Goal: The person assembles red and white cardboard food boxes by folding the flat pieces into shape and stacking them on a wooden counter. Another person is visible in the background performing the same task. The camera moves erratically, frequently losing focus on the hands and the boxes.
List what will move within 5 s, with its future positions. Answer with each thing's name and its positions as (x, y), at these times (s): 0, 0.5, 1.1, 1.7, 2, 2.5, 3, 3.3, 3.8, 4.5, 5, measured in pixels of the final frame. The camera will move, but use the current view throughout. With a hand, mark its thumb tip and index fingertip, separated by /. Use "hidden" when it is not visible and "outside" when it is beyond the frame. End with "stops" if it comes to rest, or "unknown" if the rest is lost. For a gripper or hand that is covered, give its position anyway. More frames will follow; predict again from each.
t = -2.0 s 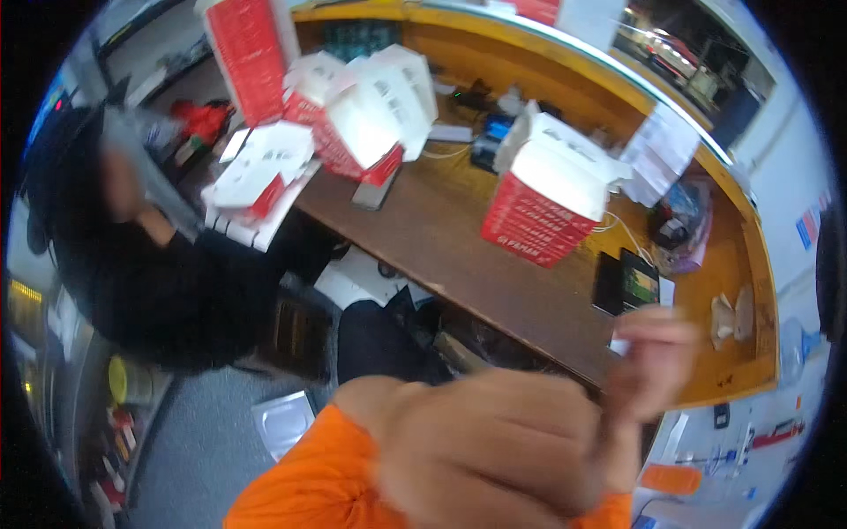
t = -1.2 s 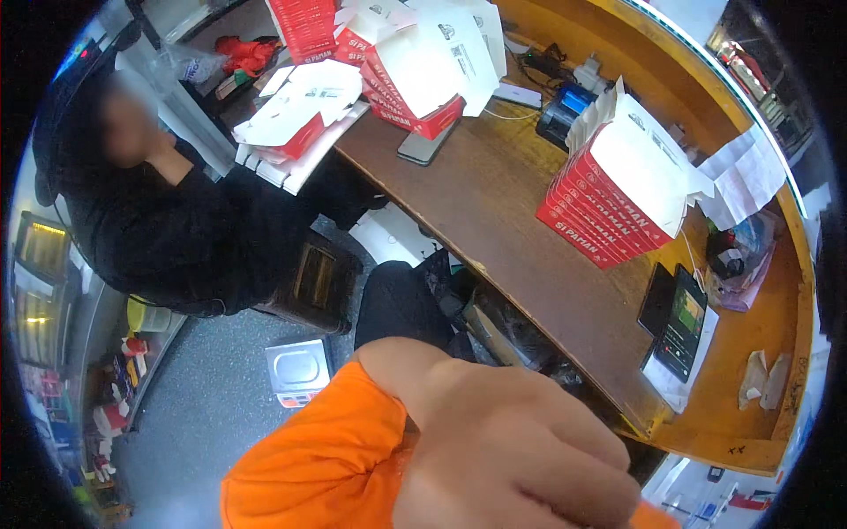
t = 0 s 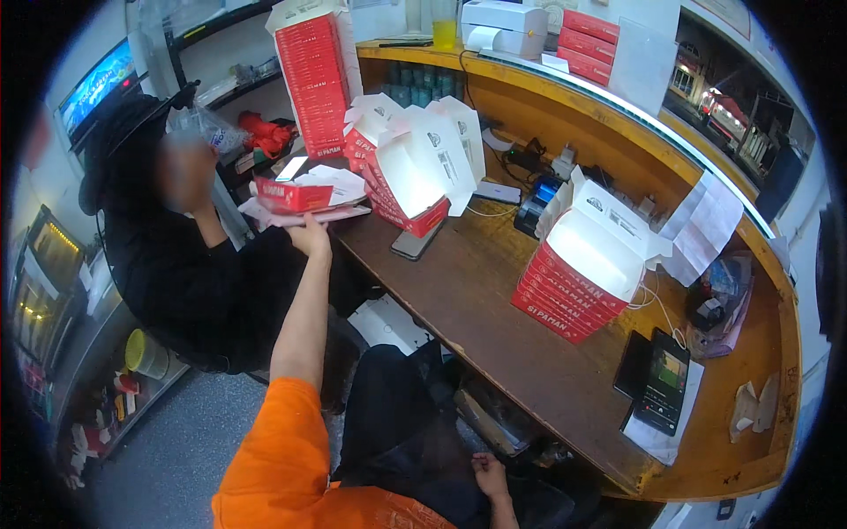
bunch of flat white box blanks: (304, 213) (332, 202) (303, 324) (351, 434) (387, 428) (404, 432) (406, 424) (400, 416) (410, 428) (437, 449) (432, 446)
left hand: (307, 211)/(294, 211) (282, 174)/(267, 175) (236, 309)/(228, 285) (302, 378)/(312, 367) (347, 408)/(345, 391) (371, 406)/(362, 381) (386, 437)/(384, 415) (382, 416)/(376, 401) (358, 338)/(356, 324) (367, 390)/(353, 406) (355, 381)/(346, 391)
right hand: (476, 461)/(475, 457) (465, 462)/(466, 457) (465, 466)/(465, 459) (477, 436)/(454, 431) (457, 452)/(460, 441) (419, 462)/(423, 454) (417, 437)/(432, 416) (406, 425)/(430, 414) (437, 458)/(439, 439) (482, 433)/(447, 434) (406, 488)/(405, 483)

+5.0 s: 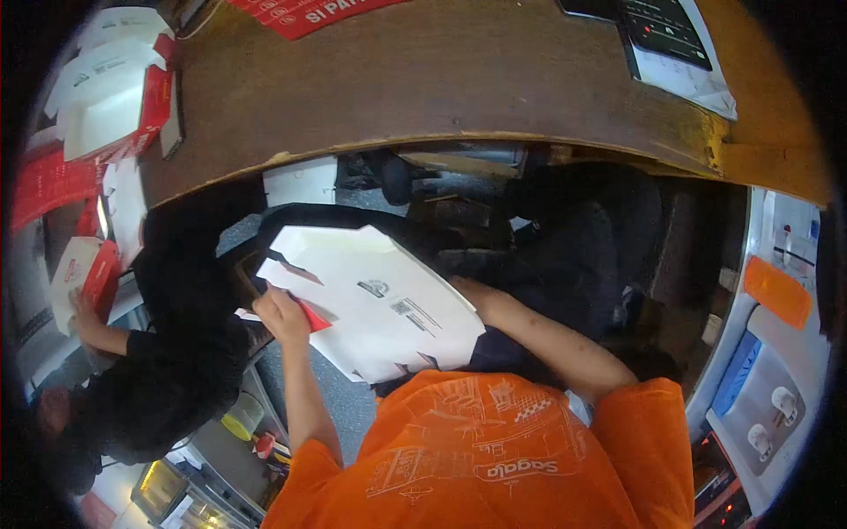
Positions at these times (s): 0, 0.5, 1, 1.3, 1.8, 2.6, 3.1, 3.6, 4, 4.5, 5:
bunch of flat white box blanks: (371, 304) (372, 295) (285, 278) (317, 274) (278, 344) (298, 300) (285, 290) (293, 290) (317, 281) (323, 277) (348, 291)
left hand: (276, 284)/(287, 294) (268, 272)/(284, 294) (217, 296)/(236, 282) (260, 316)/(273, 304) (292, 403)/(312, 378) (260, 361)/(276, 333) (269, 321)/(270, 310) (271, 311)/(276, 295) (272, 312)/(284, 283) (288, 326)/(301, 310) (278, 326)/(289, 318)
right hand: (438, 319)/(435, 310) (440, 316)/(438, 310) (415, 283)/(422, 268) (371, 334)/(368, 310) (318, 300)/(339, 305) (360, 291)/(365, 277) (360, 292)/(365, 241) (379, 339)/(342, 297) (394, 328)/(376, 292) (328, 300)/(347, 288) (356, 61)/outside

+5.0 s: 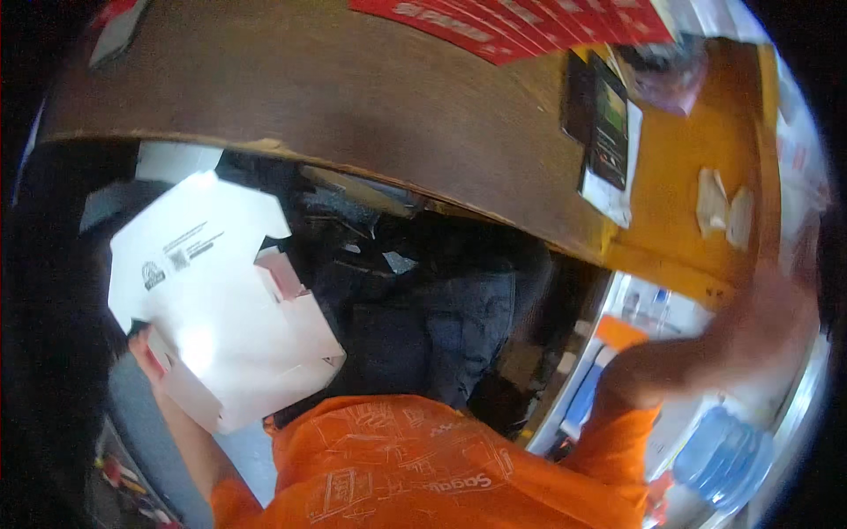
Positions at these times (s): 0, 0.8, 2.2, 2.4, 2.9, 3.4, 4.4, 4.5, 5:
bunch of flat white box blanks: (222, 302) (232, 294) (256, 348) (253, 345) (243, 337) (264, 279) (260, 251) (260, 253) (251, 260)
stack of nested red and white boxes: (516, 24) (516, 24) (516, 24) (516, 24) (516, 24) (516, 24) (606, 13) (603, 14) (616, 20)
left hand: (143, 334)/(154, 325) (141, 314)/(158, 299) (276, 352)/(213, 306) (311, 365)/(234, 317) (274, 358)/(228, 319) (280, 260)/(228, 203) (493, 33)/outside (491, 34)/outside (508, 62)/outside
right hand: (580, 204)/(605, 111) (347, 446)/(320, 417) (318, 342)/(306, 300) (317, 338)/(308, 298) (306, 343)/(295, 299) (317, 319)/(308, 293) (312, 308)/(303, 285) (313, 307)/(304, 279) (322, 311)/(312, 284)

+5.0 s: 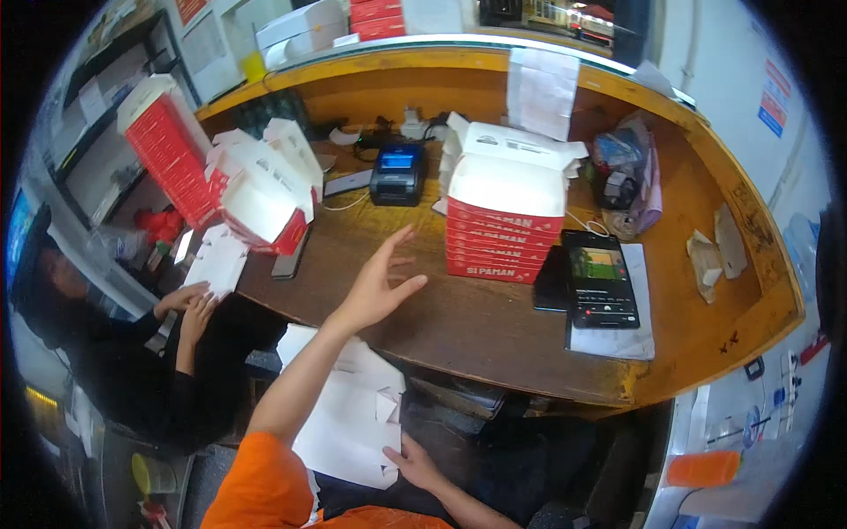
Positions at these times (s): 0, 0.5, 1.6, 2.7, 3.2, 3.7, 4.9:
bunch of flat white box blanks: (347, 407) (357, 358) (374, 293) stops
red and white cardboard food box: hidden hidden (311, 235) (327, 412) (358, 409) (390, 393) (433, 410)
left hand: (423, 280)/(405, 226) (356, 452)/(359, 401) (297, 272)/(295, 265) (363, 421)/(369, 418) (396, 466)/(416, 439) (393, 396)/(388, 398) (443, 430)/(433, 392)
right hand: (385, 450)/(385, 435) (417, 388)/(414, 375) (382, 442)/(378, 436) (403, 420)/(402, 418) (427, 393)/(420, 397) (428, 404)/(432, 394) (437, 390)/(434, 385)

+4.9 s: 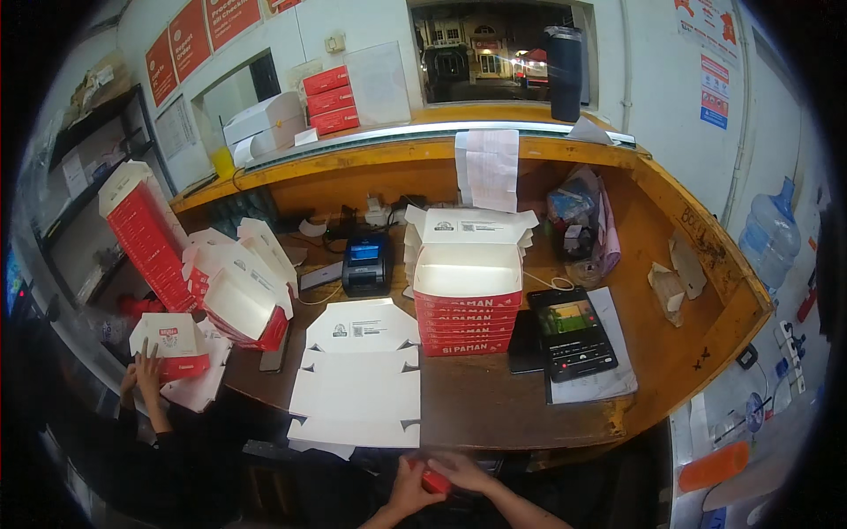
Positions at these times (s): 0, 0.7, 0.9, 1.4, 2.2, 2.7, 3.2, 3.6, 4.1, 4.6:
red and white cardboard food box: (434, 479) (441, 484) (439, 483) (425, 471) (438, 487) (437, 490) (436, 498) (435, 503) outside outside
left hand: (448, 496)/(431, 463) (448, 505)/(436, 471) (444, 496)/(433, 465) (390, 471)/(375, 454) (425, 498)/(407, 509) (410, 493)/(406, 503) (419, 514)/(401, 521) (430, 519)/(423, 528) (427, 518)/(435, 513) outside/(410, 520)
right hand: (435, 460)/(431, 456) (438, 473)/(438, 469) (441, 471)/(441, 470) (463, 451)/(461, 443) (465, 502)/(462, 496) (477, 489)/(476, 492) (445, 509)/(449, 501) (458, 512)/(455, 507) outside outside/(474, 523)

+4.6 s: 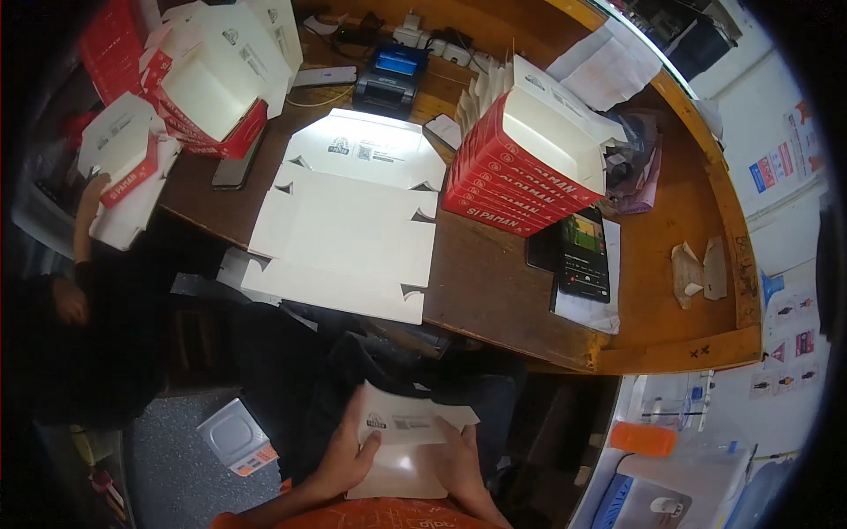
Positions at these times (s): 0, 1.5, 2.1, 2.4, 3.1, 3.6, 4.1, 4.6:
stack of nested red and white boxes: (529, 156) (534, 181) (529, 214) (515, 187) (529, 184) (535, 177) (535, 196) (531, 180)
red and white cardboard food box: (408, 443) (640, 346) (572, 159) (570, 152) (570, 151) (563, 151) (562, 159) (559, 150)
left hand: (385, 437)/(379, 410) (481, 177)/(484, 167) (494, 164)/(485, 131) (601, 267)/(594, 236) (552, 229)/(557, 205) (561, 223)/(593, 196) (523, 104)/(539, 91) (379, 253)/(382, 211)
right hand: (434, 448)/(441, 419) (607, 446)/(673, 392) (581, 242)/(636, 192) (571, 242)/(630, 197) (570, 242)/(576, 235) (570, 236)/(574, 218) (561, 248)/(576, 232) (529, 277)/(576, 236)

